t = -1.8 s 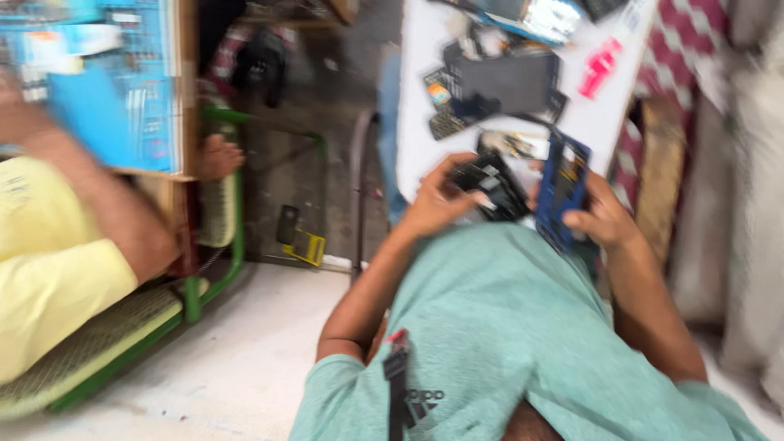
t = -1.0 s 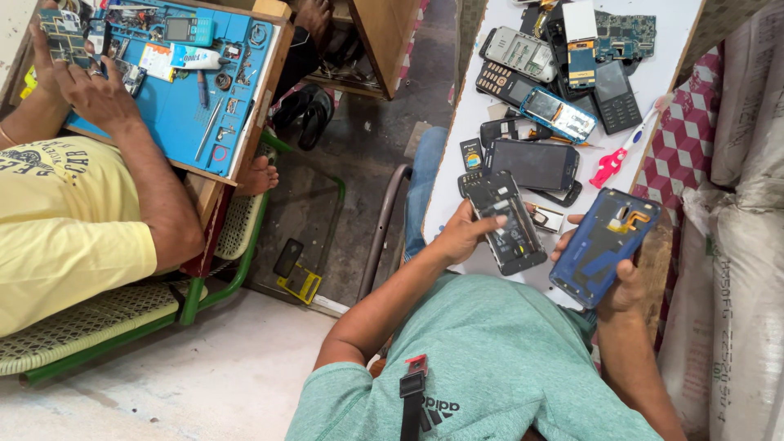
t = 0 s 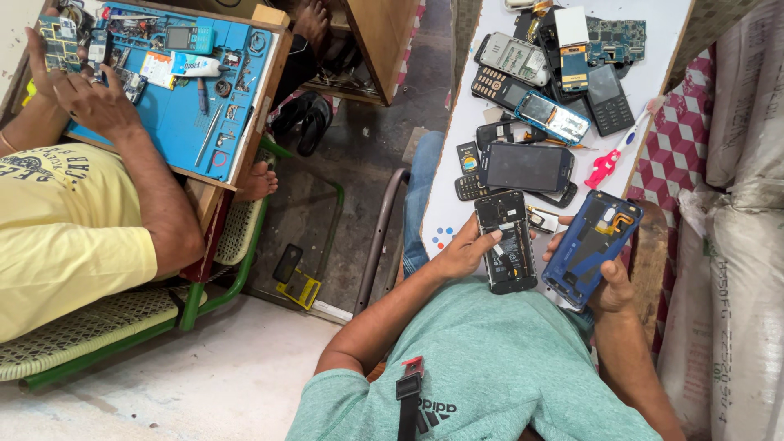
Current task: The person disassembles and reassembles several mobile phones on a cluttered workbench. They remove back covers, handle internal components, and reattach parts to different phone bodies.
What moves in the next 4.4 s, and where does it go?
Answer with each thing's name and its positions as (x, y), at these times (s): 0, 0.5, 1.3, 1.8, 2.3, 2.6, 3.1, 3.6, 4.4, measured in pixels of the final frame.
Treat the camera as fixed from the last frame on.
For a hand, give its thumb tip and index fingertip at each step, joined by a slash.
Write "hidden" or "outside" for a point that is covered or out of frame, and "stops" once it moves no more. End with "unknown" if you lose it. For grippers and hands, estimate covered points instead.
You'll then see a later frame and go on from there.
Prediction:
black smartphone body: (506, 241) (508, 241) (507, 238) (489, 232) (486, 207) (481, 208) (482, 213) (496, 227) (516, 229)
blue phone back cover: (592, 249) (592, 246) (587, 245) (577, 240) (586, 230) (572, 228) (554, 249) (556, 244) (520, 229)
left hand: (500, 231)/(514, 209) (504, 241)/(514, 193) (501, 234)/(513, 198) (482, 203)/(501, 195) (440, 182)/(502, 181) (465, 197)/(487, 184) (451, 191)/(491, 180) (488, 215)/(508, 199) (526, 247)/(513, 188)
right hand: (607, 267)/(565, 219) (604, 265)/(565, 218) (599, 263)/(562, 217) (590, 250)/(563, 210) (614, 245)/(555, 208) (589, 248)/(546, 222) (565, 272)/(535, 239) (567, 269)/(549, 226) (514, 261)/(532, 207)

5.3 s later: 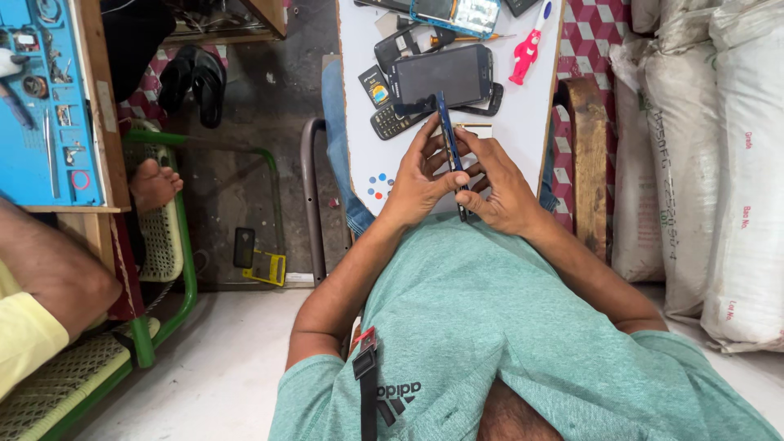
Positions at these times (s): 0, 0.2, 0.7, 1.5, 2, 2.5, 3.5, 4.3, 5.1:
black smartphone body: (448, 154) (445, 154) (439, 142) (425, 149) (433, 156) (440, 162) (473, 196) (480, 201) (469, 199)
blue phone back cover: (452, 154) (449, 154) (441, 141) (427, 148) (435, 155) (440, 162) (473, 196) (480, 201) (469, 199)
left hand: (468, 178)/(440, 112) (466, 177)/(435, 110) (473, 172)/(425, 102) (434, 143)/(385, 108) (436, 156)/(387, 102) (438, 172)/(395, 102) (487, 188)/(492, 126) (493, 203)/(500, 131) (479, 195)/(480, 130)
right hand: (456, 201)/(460, 129) (452, 204)/(456, 131) (451, 199)/(452, 131) (466, 181)/(465, 158) (476, 199)/(470, 157) (496, 164)/(477, 186) (522, 140)/(518, 137) (519, 153)/(518, 150) (521, 153)/(512, 148)

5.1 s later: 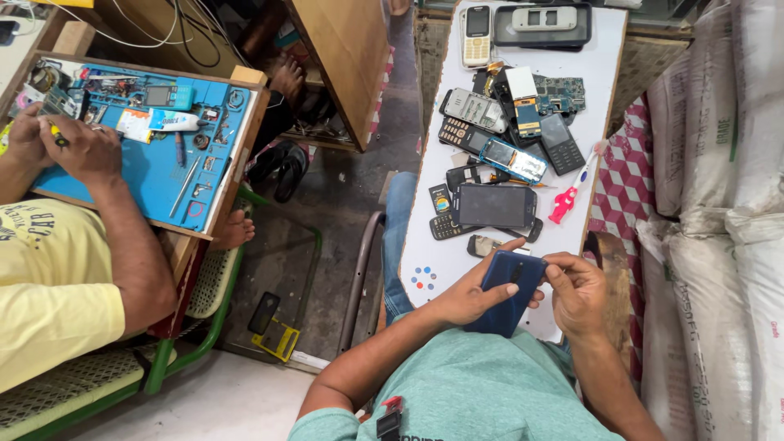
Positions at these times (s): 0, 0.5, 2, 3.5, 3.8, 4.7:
black smartphone body: (503, 294) (503, 294) (469, 256) (484, 257) (482, 258) (497, 267)
blue phone back cover: (503, 294) (503, 294) (469, 256) (484, 257) (482, 258) (497, 267)
left hand: (515, 288)/(523, 239) (515, 289)/(519, 242) (463, 240)/(476, 233) (490, 287)/(484, 271) (491, 282)/(484, 272) (499, 310)/(499, 286)
right hand: (554, 268)/(546, 262) (549, 265)/(544, 261) (493, 296)/(506, 302) (515, 283)/(508, 292) (516, 281)/(509, 291) (509, 277)/(502, 258)

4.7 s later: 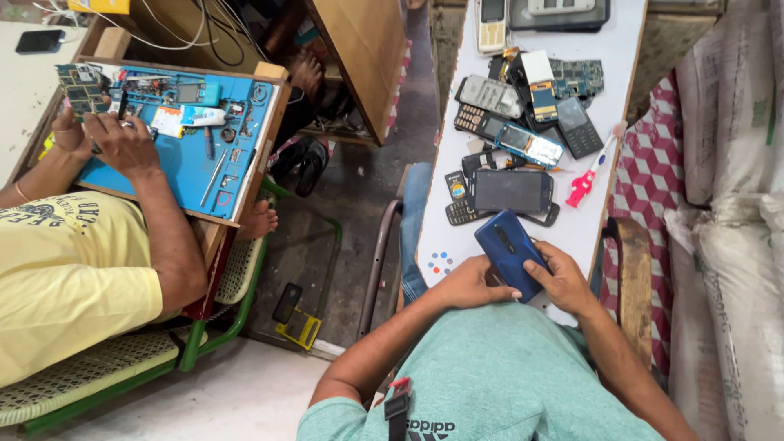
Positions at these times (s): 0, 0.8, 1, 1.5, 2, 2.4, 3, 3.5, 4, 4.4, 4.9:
black smartphone body: (513, 255) (512, 254) (511, 255) (512, 256) (512, 255) (512, 255) (511, 256) (513, 259) (534, 268) (573, 265) (596, 264)
blue phone back cover: (513, 255) (512, 254) (511, 255) (512, 256) (512, 255) (512, 255) (511, 256) (513, 259) (534, 268) (573, 265) (596, 264)
left hand: (515, 297)/(516, 274) (511, 293)/(509, 278) (511, 294)/(509, 276) (510, 294)/(511, 276) (509, 291)/(513, 274) (508, 291)/(514, 273) (507, 292)/(511, 277) (507, 292)/(508, 271) (441, 267)/(418, 237) (428, 250)/(416, 243) (423, 250)/(416, 246)
right hand: (526, 264)/(519, 246) (521, 269)/(519, 247) (520, 270)/(519, 247) (521, 271)/(519, 248) (520, 270)/(517, 250) (520, 271)/(518, 249) (534, 277)/(520, 248) (544, 277)/(527, 241) (550, 275)/(551, 248) (587, 277)/(596, 255) (608, 279)/(619, 251)

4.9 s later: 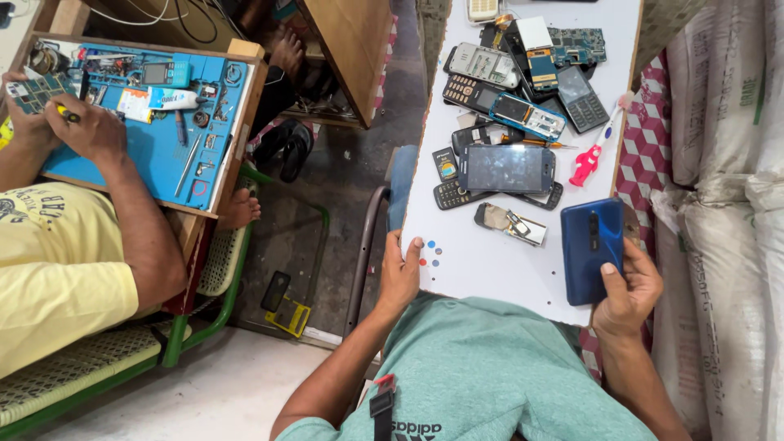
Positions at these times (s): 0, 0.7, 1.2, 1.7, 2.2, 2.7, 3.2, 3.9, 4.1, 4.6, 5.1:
black smartphone body: (594, 251) (576, 244) (561, 236) (555, 243) (548, 250) (520, 278) (505, 277) (504, 245) (511, 232) stops
blue phone back cover: (594, 251) (576, 244) (561, 236) (555, 243) (548, 250) (520, 278) (505, 277) (504, 245) (511, 232) stops
left hand: (417, 240)/(409, 235) (420, 240)/(413, 234) (422, 229)/(410, 208) (421, 234)/(409, 210) (419, 243)/(403, 216) (454, 270)/(431, 220) (460, 284)/(459, 246) (475, 271)/(471, 237) (477, 262)/(468, 229) stops
right hand: (606, 266)/(617, 238) (592, 258)/(602, 234) (586, 237)/(595, 215) (577, 247)/(588, 227) (573, 254)/(577, 238) (537, 276)/(532, 253) (509, 312)/(508, 257) (511, 277)/(507, 252) (512, 263)/(510, 245) (523, 255)/(524, 248) (538, 241)/(542, 237)

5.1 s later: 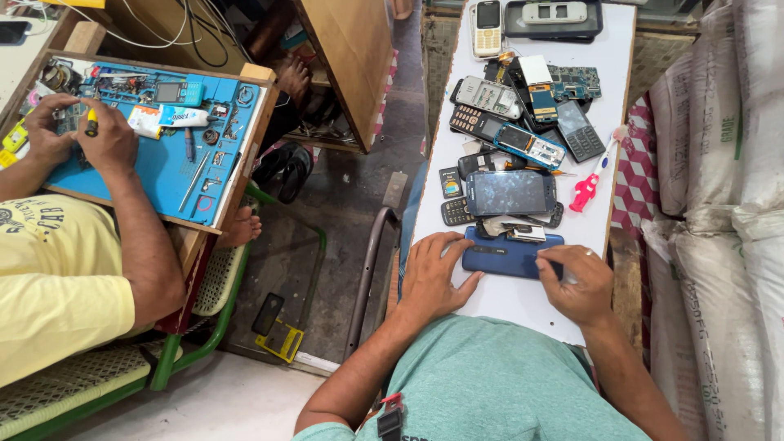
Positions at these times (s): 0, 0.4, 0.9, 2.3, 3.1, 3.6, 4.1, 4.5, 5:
small phone circuit board with white display: (511, 229) (511, 229) (511, 229) (516, 223) (536, 208) (529, 212) (543, 234) (528, 238) (518, 241)
left hand: (478, 276)/(468, 242) (475, 276)/(465, 231) (474, 274)/(464, 229) (471, 265)/(461, 223) (475, 257)/(467, 214) (475, 255)/(467, 213) (498, 265)/(495, 220) (496, 255)/(494, 228) (485, 245)/(487, 231)
right hand: (539, 257)/(544, 253) (543, 245)/(547, 238) (540, 245)/(542, 235) (567, 224)/(570, 223) (553, 226)/(556, 213) (533, 237)/(549, 217) (579, 238)/(582, 235) (572, 241)/(563, 240) (559, 248)/(545, 241)

